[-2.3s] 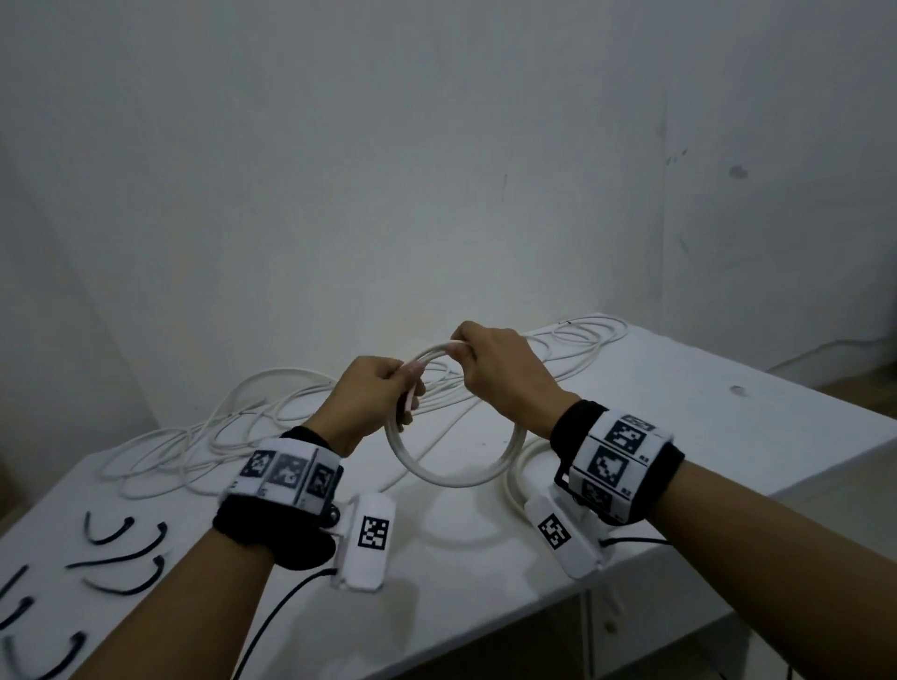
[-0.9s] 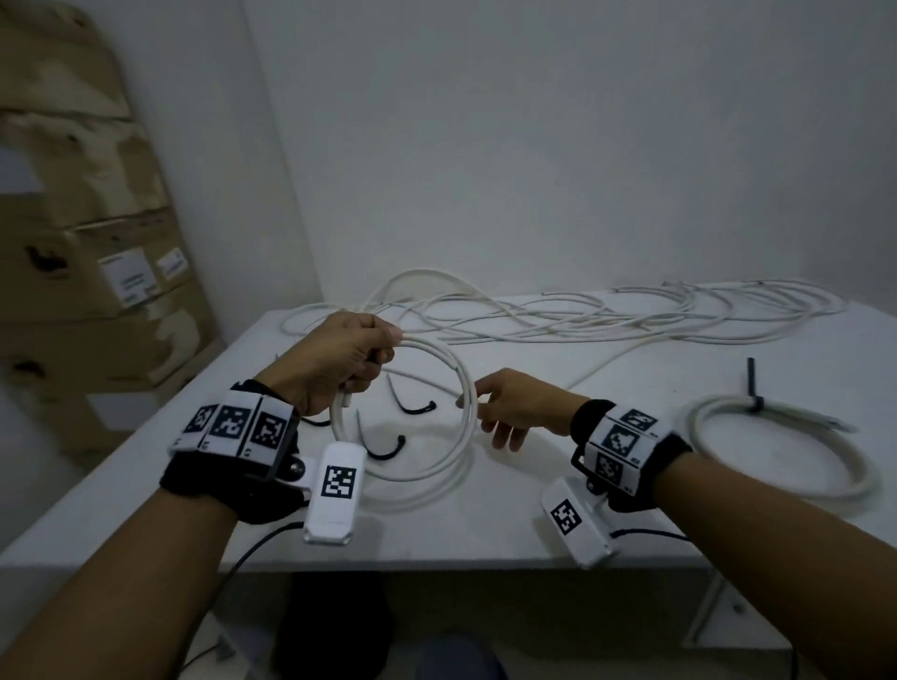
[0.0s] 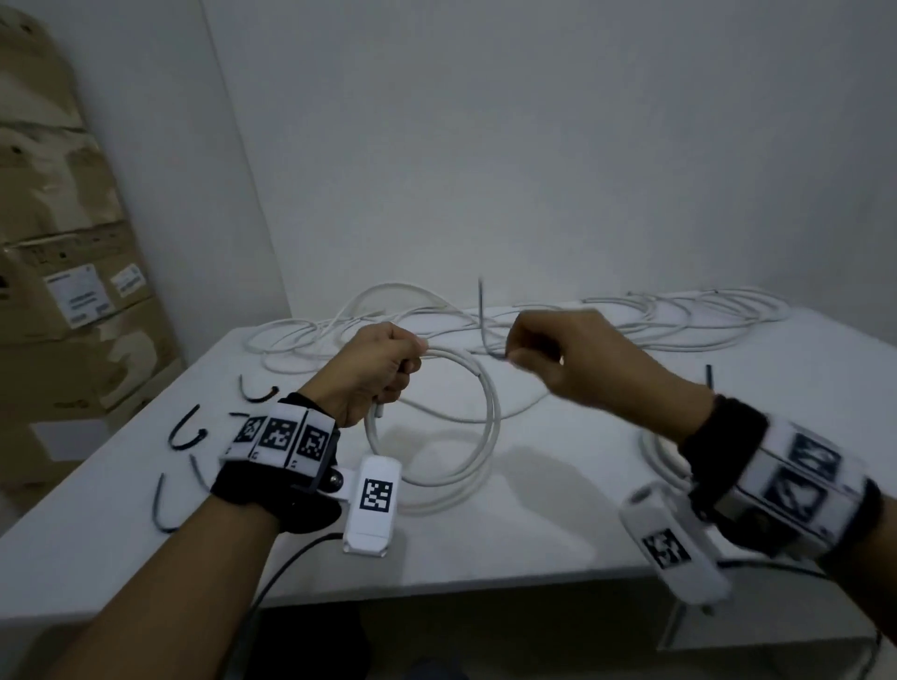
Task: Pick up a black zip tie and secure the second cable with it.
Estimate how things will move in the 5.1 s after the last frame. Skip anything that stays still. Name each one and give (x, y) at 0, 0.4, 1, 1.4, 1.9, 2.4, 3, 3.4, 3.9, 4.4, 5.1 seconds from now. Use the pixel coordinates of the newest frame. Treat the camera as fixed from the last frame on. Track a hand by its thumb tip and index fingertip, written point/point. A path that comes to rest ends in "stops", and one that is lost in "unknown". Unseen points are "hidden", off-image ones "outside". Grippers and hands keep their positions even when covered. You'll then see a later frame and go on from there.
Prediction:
white cable: (435, 416) (579, 406) (638, 407) (637, 401) (631, 406) (635, 411) hidden hidden hidden (660, 435) (672, 427)
black zip tie: (484, 325) (603, 365) (684, 314) (708, 324) (694, 343) (688, 343) (689, 354) (686, 365) (689, 370) (680, 357) (681, 295)
left hand: (422, 342)/(414, 346) (573, 332)/(567, 341) (631, 326)/(641, 325) (647, 313)/(650, 327) (632, 325)/(640, 336) (628, 320)/(633, 331) (626, 334)/(629, 343) (624, 344)/(639, 347) (637, 353)/(653, 356) (661, 337)/(669, 336) (656, 326)/(643, 342)
right hand: (510, 352)/(513, 357) (608, 409)/(605, 415) (684, 343)/(668, 342) (689, 321)/(695, 303) (682, 335)/(679, 317) (683, 348)/(678, 328) (686, 361)/(708, 355) (679, 375)/(702, 367) (673, 381)/(691, 375) (670, 331)/(677, 337) (662, 280)/(672, 299)

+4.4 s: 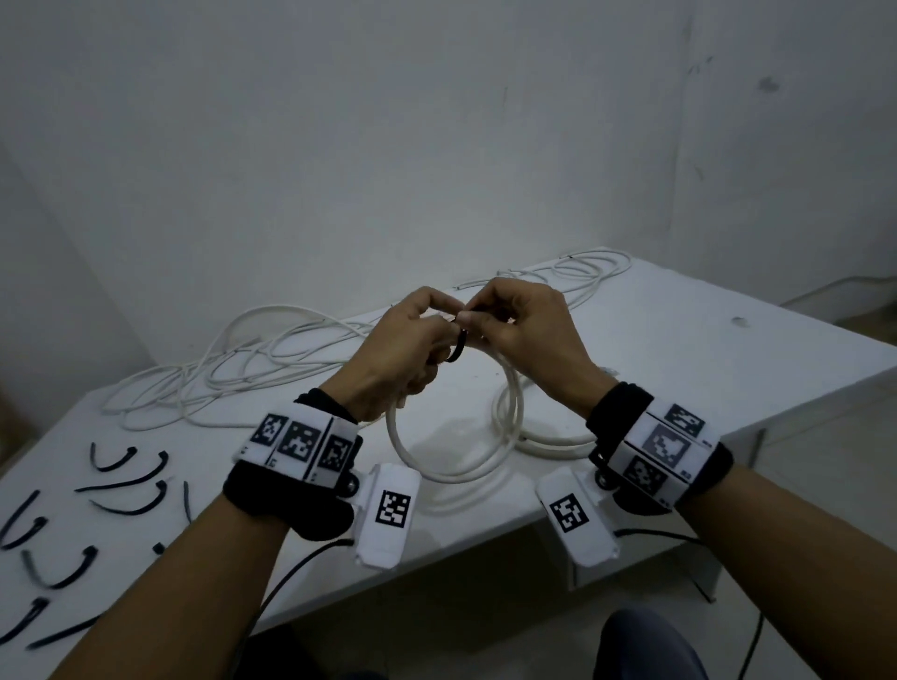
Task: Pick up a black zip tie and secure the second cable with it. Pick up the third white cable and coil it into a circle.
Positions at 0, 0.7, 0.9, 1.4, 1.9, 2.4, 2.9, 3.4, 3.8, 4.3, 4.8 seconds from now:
white cable: (455, 415) (458, 407) (466, 413) (474, 425) (511, 404) (574, 393) (570, 404) (553, 408) stops
black zip tie: (460, 341) (447, 285) (449, 286) (440, 298) (449, 318) (529, 321) (531, 342) (518, 342) stops
white cable: (231, 425) (231, 425) (231, 425) (231, 425) (231, 425) (231, 425) (231, 425) (231, 425) (231, 425) (278, 297) (292, 225)
left hand: (455, 323)/(462, 321) (448, 313)/(431, 333) (458, 322)/(443, 341) (452, 330)/(440, 348) (467, 350)/(462, 362) (520, 392)/(530, 372) (521, 403)/(520, 399) (497, 359)/(470, 348) (409, 391)/(390, 364) (366, 375)/(374, 372) (352, 304)/(346, 327)
right hand: (460, 316)/(468, 319) (438, 272)/(452, 287) (443, 296)/(465, 304) (447, 298)/(459, 304) (540, 356)/(545, 369) (617, 371)/(606, 364) (615, 386)/(621, 389) (573, 349)/(588, 334) (469, 346)/(465, 345) (387, 392)/(390, 372) (437, 217)/(450, 236)

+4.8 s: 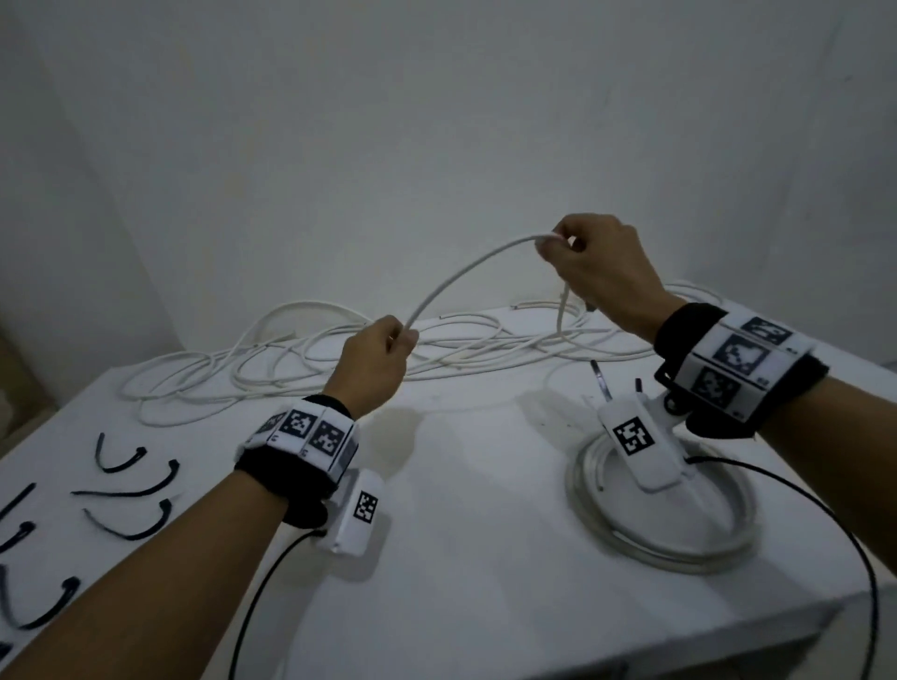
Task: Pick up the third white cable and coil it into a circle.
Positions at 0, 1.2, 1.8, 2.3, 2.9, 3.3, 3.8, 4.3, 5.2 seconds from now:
white cable: (469, 266) hidden (852, 279) hidden hidden hidden hidden (670, 522) hidden
left hand: (414, 323)/(403, 350) (624, 229)/(670, 274) (509, 227)/(526, 258) (507, 363)/(482, 417) (602, 352)/(584, 326) (520, 295)/(534, 291) (453, 271)/(459, 289) (433, 307)/(451, 334) (468, 287)/(486, 341)
right hand: (540, 232)/(551, 259) outside (593, 456)/(587, 411) (672, 177)/(658, 206) (572, 221)/(592, 240) (605, 272)/(577, 333) (532, 409)/(550, 377) (548, 369)/(527, 348) (496, 324)/(499, 325)

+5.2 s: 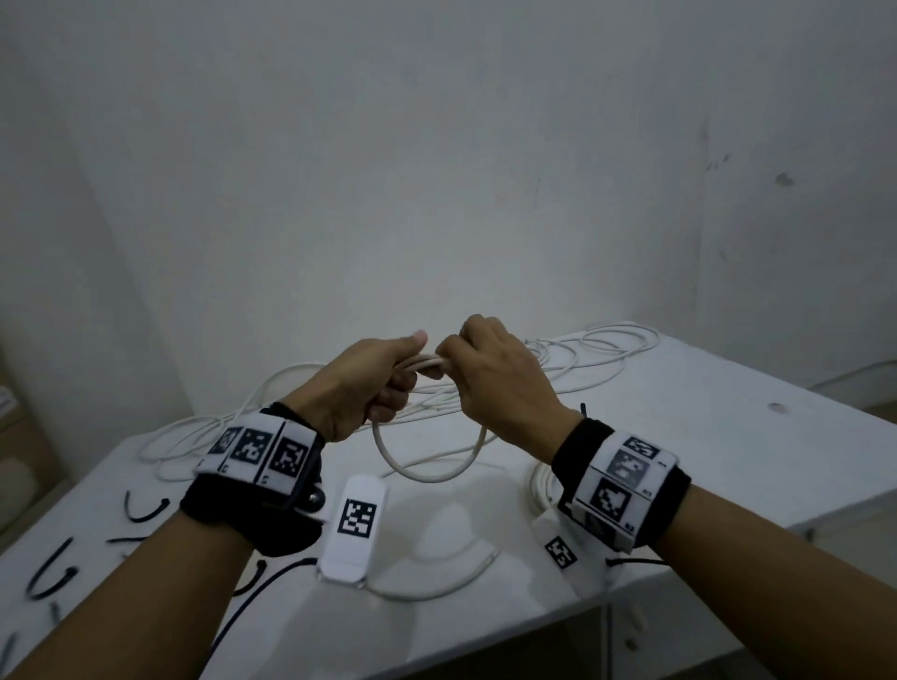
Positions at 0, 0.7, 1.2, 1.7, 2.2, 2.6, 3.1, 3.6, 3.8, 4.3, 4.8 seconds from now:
white cable: (430, 418) (433, 374) (424, 355) (439, 367) (429, 381) (426, 418) (485, 455) (471, 463) (470, 471) (438, 465) (426, 445)
left hand: (424, 338)/(440, 374) (368, 324)/(395, 336) (339, 311)/(364, 316) (369, 317)/(392, 322) (357, 334)/(381, 335) (407, 356)/(428, 363) (434, 375)/(469, 419) (451, 416)/(442, 440) (443, 423)/(446, 444) (431, 415)/(437, 430) (405, 390)/(413, 410)
right hand: (447, 362)/(450, 363) (496, 371)/(487, 349) (528, 446)/(494, 417) (409, 589)/(381, 561) (438, 606)/(436, 591) (466, 328)/(470, 335) (553, 272)/(558, 285) (627, 300)/(623, 301) (602, 371)/(601, 378) (441, 388)/(447, 382) (462, 349)/(478, 366)

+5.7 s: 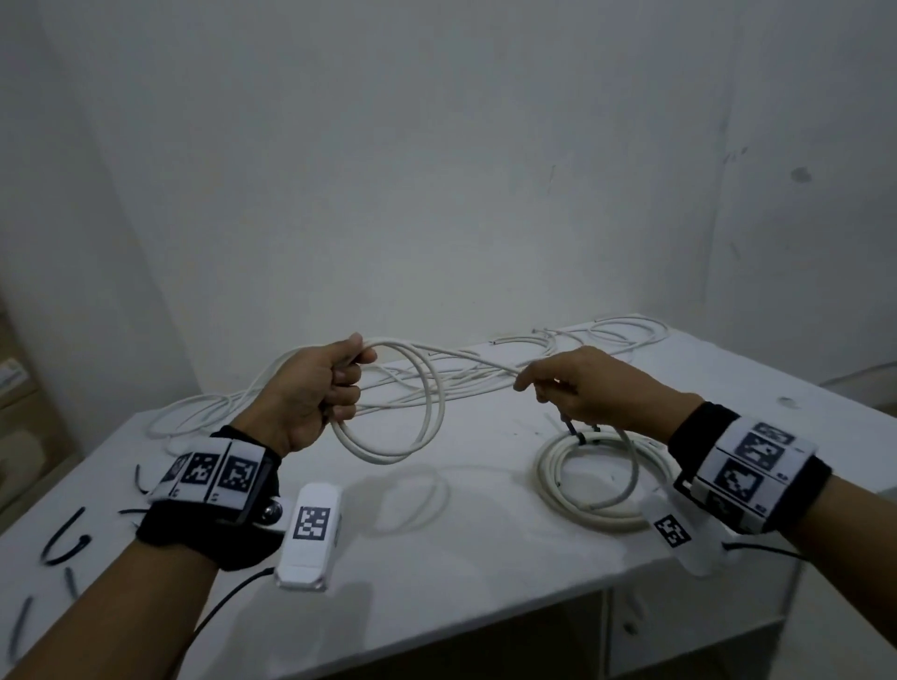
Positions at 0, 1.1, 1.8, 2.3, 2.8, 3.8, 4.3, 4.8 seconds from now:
white cable: (392, 401) (435, 400) (429, 432) (434, 439) (441, 443) (443, 438) (443, 451) (441, 470)
left hand: (361, 333)/(370, 357) (394, 350)/(408, 365) (394, 370)/(399, 383) (407, 374)/(413, 388) (403, 374)/(418, 385) (414, 377)/(429, 394) (409, 379)/(433, 401) (414, 402)/(419, 414)
right hand: (541, 381)/(514, 388) (438, 470)/(459, 487) (457, 406)/(474, 390) (478, 369)/(458, 394) (478, 389)/(462, 380) (449, 375)/(445, 377) (436, 386)/(451, 394) (421, 404)/(421, 403)

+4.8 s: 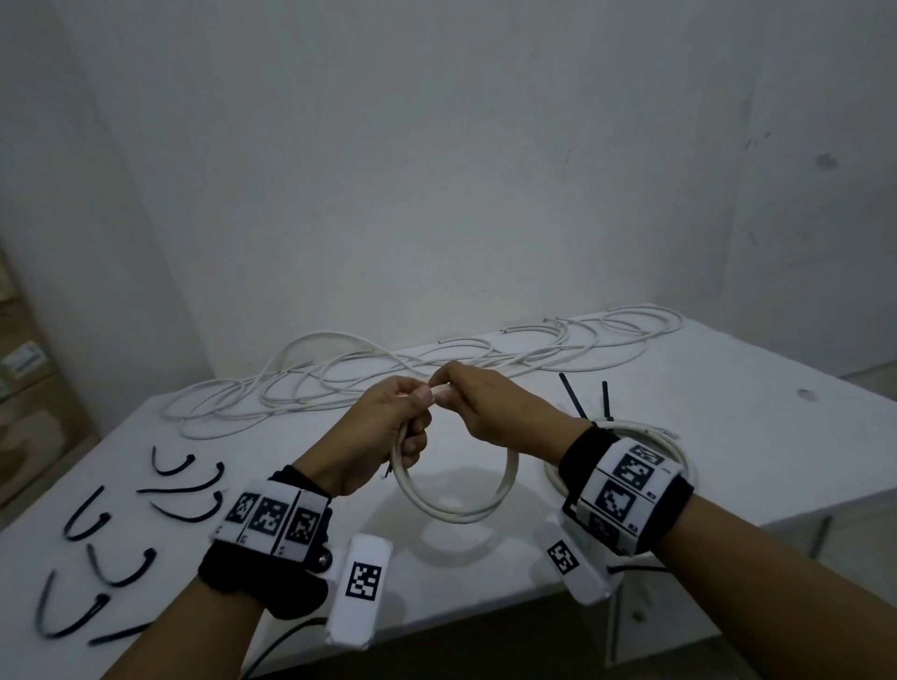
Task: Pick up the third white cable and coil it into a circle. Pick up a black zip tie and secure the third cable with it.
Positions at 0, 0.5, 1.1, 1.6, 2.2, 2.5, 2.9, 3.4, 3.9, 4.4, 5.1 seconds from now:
white cable: (454, 456) (375, 485) (181, 579) (282, 525) (457, 488) (455, 494) (463, 492) (474, 490) (462, 463) (471, 444) hidden
black zip tie: hidden (274, 535) (274, 535) (375, 437) (451, 454) (444, 417) (449, 419) (458, 418) (470, 403) (480, 409) (485, 416)
left hand: (428, 387)/(433, 399) (354, 408)/(349, 425) (175, 484)/(158, 503) (268, 444)/(254, 460) (441, 416)/(436, 429) (435, 413)/(445, 418) (447, 412)/(448, 413) (458, 404)/(459, 416) (453, 398)/(457, 407) (464, 407)/(464, 402) (471, 411)/(471, 410)
right hand: (435, 389)/(435, 389) (367, 423)/(374, 433) (281, 516)/(268, 502) (371, 466)/(377, 468) (467, 481)/(482, 487) (466, 443)/(471, 450) (476, 446)/(477, 451) (466, 410)/(484, 405) (480, 393)/(492, 398) (486, 397)/(498, 402) (491, 409)/(506, 415)

